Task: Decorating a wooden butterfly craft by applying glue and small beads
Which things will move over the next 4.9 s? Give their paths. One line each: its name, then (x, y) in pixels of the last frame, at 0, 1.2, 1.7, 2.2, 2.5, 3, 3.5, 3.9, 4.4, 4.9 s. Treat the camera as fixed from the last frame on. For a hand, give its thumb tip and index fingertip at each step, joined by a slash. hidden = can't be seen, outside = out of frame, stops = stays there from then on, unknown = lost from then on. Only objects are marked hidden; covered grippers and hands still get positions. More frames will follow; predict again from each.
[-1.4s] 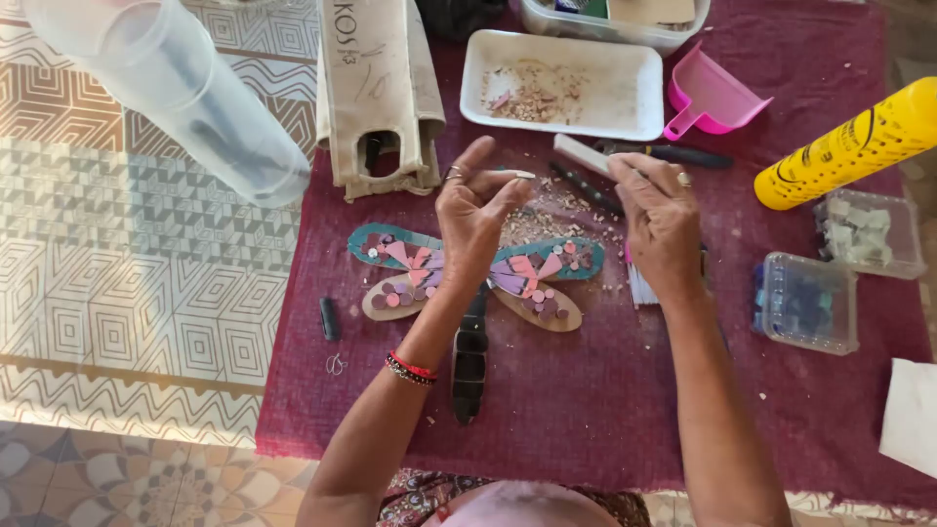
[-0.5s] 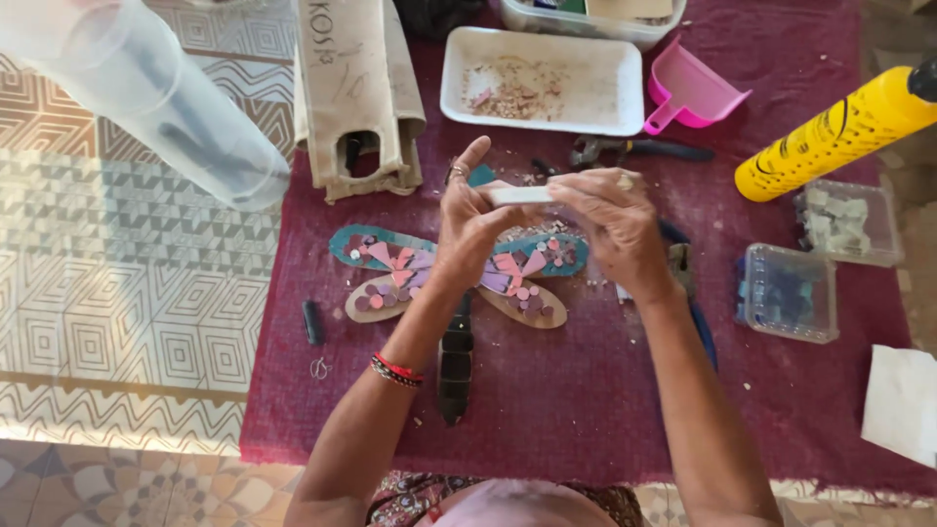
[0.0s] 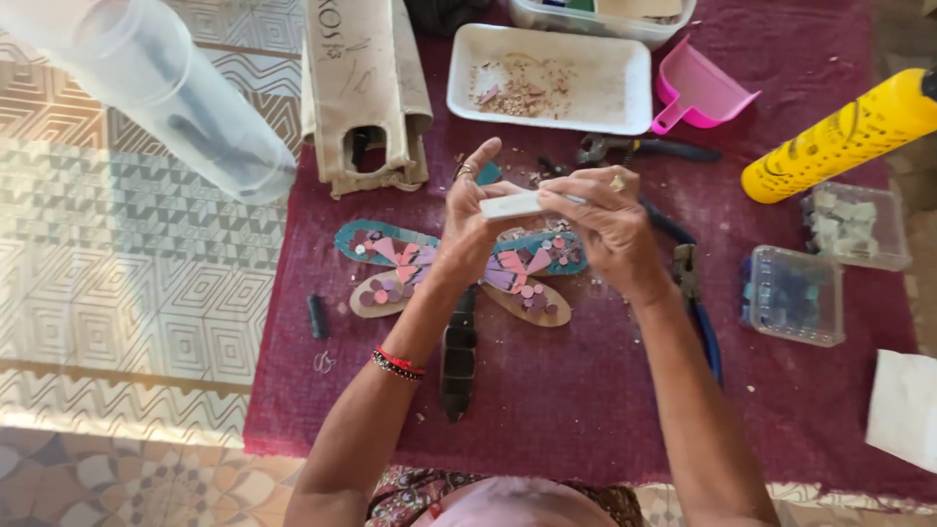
white flat sanding file: (527, 203) (556, 163) (533, 179) (527, 182) (596, 148) (572, 154) (545, 175) (527, 181) (527, 183) (519, 187)
left hand: (539, 218)/(494, 142) (526, 187)/(518, 172) (538, 200)/(501, 135) (535, 200)/(492, 135) (521, 187)/(503, 141) (523, 175)/(517, 162) (531, 188)/(484, 149) (545, 198)/(490, 145) (534, 199)/(483, 143) (536, 203)/(522, 186)
right hand: (555, 208)/(538, 201) (574, 188)/(567, 164) (557, 198)/(543, 180) (557, 197)/(540, 182) (613, 172)/(607, 147) (589, 183)/(588, 156) (575, 198)/(562, 178) (550, 200)/(536, 184) stops

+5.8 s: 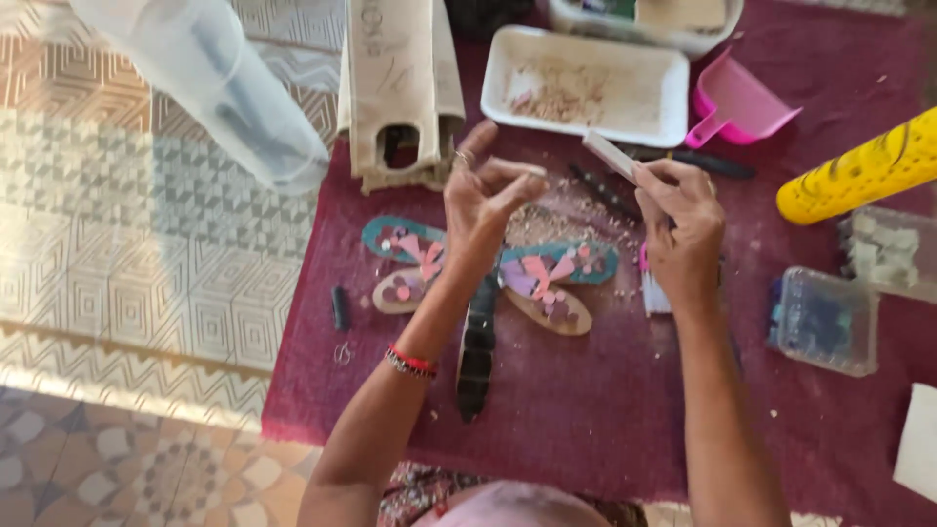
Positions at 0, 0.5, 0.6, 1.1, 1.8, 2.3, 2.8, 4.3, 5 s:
white flat sanding file: (618, 160) (588, 170) (585, 171) (554, 179) (558, 181) (559, 182) (560, 179) (706, 227) (706, 227)
tiny dark mosaic tile piece: (534, 171) (537, 177) (537, 176) hidden hidden hidden hidden (596, 241) (577, 274)
left hand: (542, 182)/(495, 127) (540, 182)/(532, 170) (539, 181)/(533, 170) (558, 198)/(546, 185) (571, 203)/(558, 189) (572, 207)/(560, 197) (565, 203)/(552, 188) (587, 243)/(590, 246) (564, 278)/(568, 280)
right hand: (639, 190)/(629, 169) (606, 198)/(601, 175) (602, 199)/(597, 177) (565, 207)/(560, 185) (576, 206)/(566, 185) (571, 212)/(565, 190) (574, 208)/(564, 185) (598, 252)/(593, 248) (585, 280)/(577, 276)

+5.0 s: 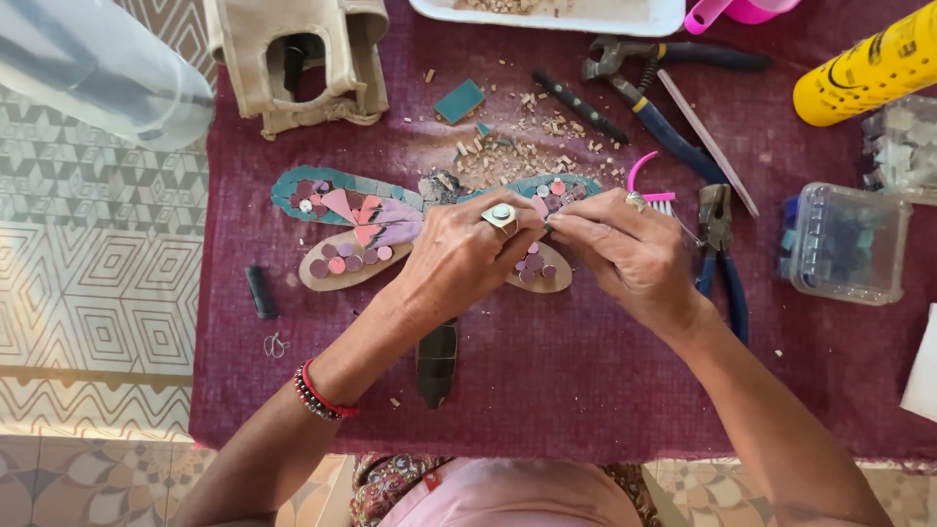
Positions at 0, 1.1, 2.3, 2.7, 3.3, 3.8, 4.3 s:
left hand: (532, 228)/(537, 230) (488, 248)/(540, 172) (496, 257)/(548, 184) (503, 255)/(550, 187) (497, 244)/(542, 178) (462, 205)/(506, 148) (463, 200)/(507, 152)
right hand: (558, 229)/(548, 226) (543, 228)/(532, 222) (553, 246)/(540, 235) stops

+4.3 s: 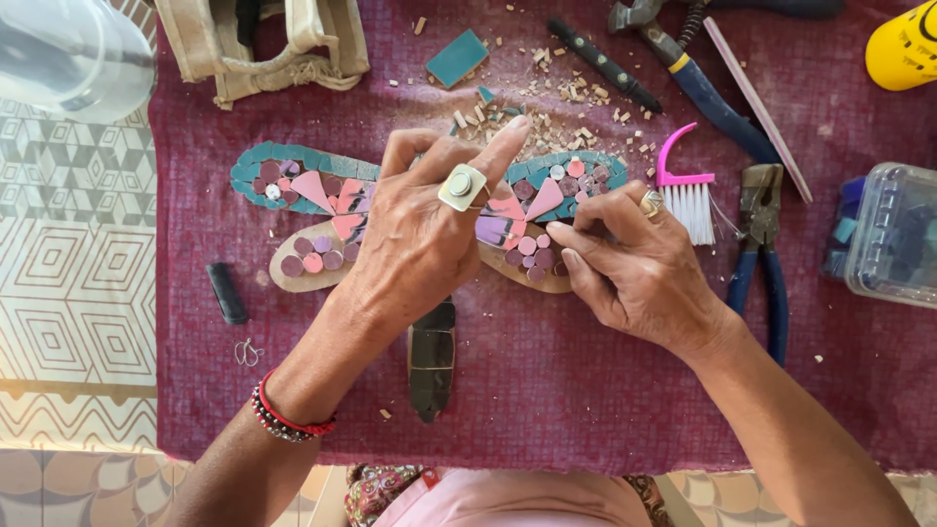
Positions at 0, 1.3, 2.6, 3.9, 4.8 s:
left hand: (461, 188)/(517, 132) (462, 164)/(496, 115) (301, 68)/(287, 3) (131, 293)/(86, 242) (253, 308)/(191, 273)
right hand: (569, 249)/(550, 228) (607, 197)/(605, 204) (726, 136)/(751, 94) (754, 159)/(753, 107) (564, 137)/(562, 118)

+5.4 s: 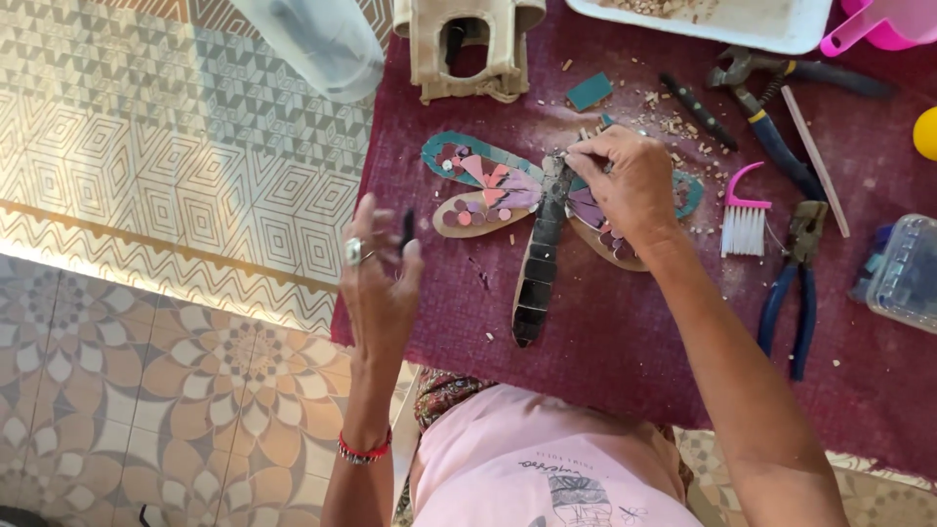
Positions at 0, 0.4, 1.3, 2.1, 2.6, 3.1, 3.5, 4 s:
black marker pen: (698, 111) (698, 111) (702, 110) (838, 123) (683, 193) (647, 276) (636, 355) (644, 260)
black marker cap: (407, 230) (469, 162) (570, 62) (447, 168) (557, 215) (573, 278) hidden hidden
left hand: (415, 245)/(369, 199) (467, 185)/(448, 128) (560, 77)/(588, 34) (479, 180)/(467, 149) (573, 229)/(567, 187) (586, 285)/(603, 277) (561, 353)/(600, 351) (574, 265)/(611, 257)
right hand: (565, 157)/(569, 156) (614, 119)/(617, 119) (712, 122)/(719, 100) (834, 126)/(865, 119) (706, 194)/(724, 183) (641, 285)/(658, 270) (634, 372)/(635, 346) (676, 324)/(735, 267)

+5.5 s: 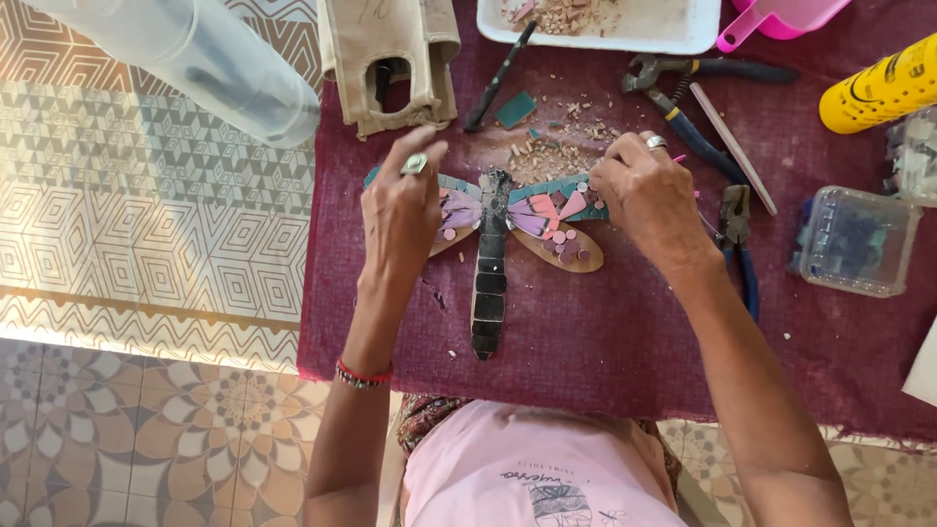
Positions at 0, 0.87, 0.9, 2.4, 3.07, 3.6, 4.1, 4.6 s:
white flat sanding file: (732, 148) (732, 148) (732, 148) (732, 148) (718, 131) (701, 89) (635, 82) (610, 69)
small teal tile shard: hidden hidden hidden (492, 126) (536, 131) (600, 106) (621, 78) hidden
left hand: (431, 163)/(444, 153) (492, 191)/(479, 209) (481, 193)/(479, 210) (495, 136)/(489, 124) (542, 136)/(531, 118) (604, 116)/(590, 97) (630, 86)/(576, 43) (603, 91)/(559, 39)
right hand: (594, 177)/(600, 180) (634, 117)/(631, 107) (638, 118)/(633, 107) (731, 171)/(727, 158) (724, 163)/(739, 141) (729, 134)/(727, 110) (694, 137)/(666, 96) (673, 121)/(640, 86)

